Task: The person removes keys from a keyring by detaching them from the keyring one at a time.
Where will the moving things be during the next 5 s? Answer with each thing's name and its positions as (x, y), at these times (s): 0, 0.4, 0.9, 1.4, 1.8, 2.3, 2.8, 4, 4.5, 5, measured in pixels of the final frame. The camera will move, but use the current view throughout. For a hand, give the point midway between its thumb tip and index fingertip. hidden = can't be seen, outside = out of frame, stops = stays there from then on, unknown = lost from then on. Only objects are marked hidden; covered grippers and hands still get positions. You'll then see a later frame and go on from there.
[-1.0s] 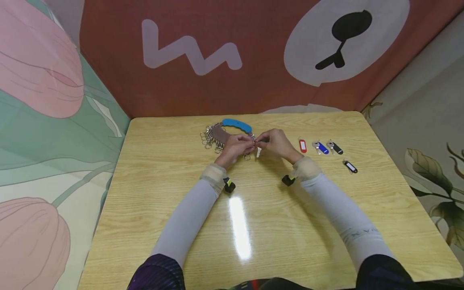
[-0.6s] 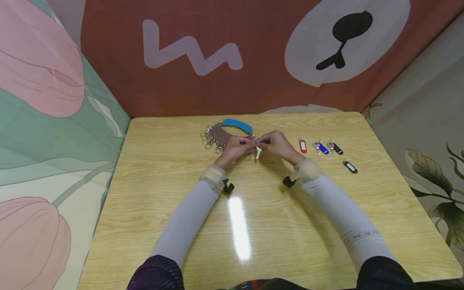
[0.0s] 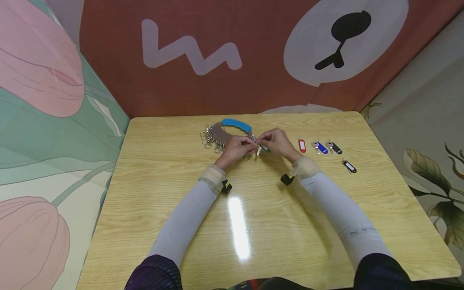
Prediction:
key with green tag: (262, 148) (262, 149) (261, 150) (263, 148) (263, 148) (259, 149) (262, 148) (309, 158) (331, 167) (330, 168)
right hand: (259, 142) (258, 143) (257, 143) (257, 142) (257, 142) (256, 142) (258, 140) (304, 151) (325, 160) (326, 162)

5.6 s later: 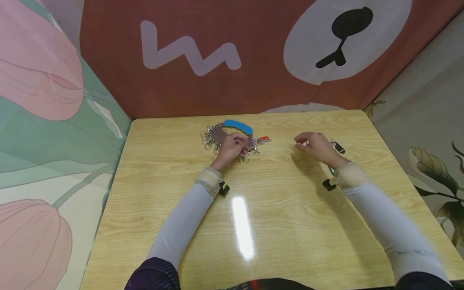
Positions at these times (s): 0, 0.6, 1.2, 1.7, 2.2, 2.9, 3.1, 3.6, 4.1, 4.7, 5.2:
right hand: (298, 143) (260, 139) (262, 141) (263, 143) (262, 137) (259, 136) (259, 136) (257, 136) (259, 138) (260, 144) (259, 145)

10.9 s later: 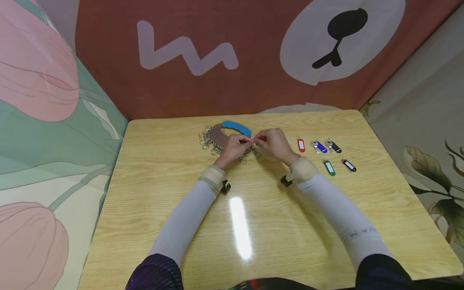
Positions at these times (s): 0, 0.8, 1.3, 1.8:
key with red tag: (258, 147) (261, 144) (278, 147) (306, 161)
right hand: (255, 140) (260, 137) (277, 140) (302, 155)

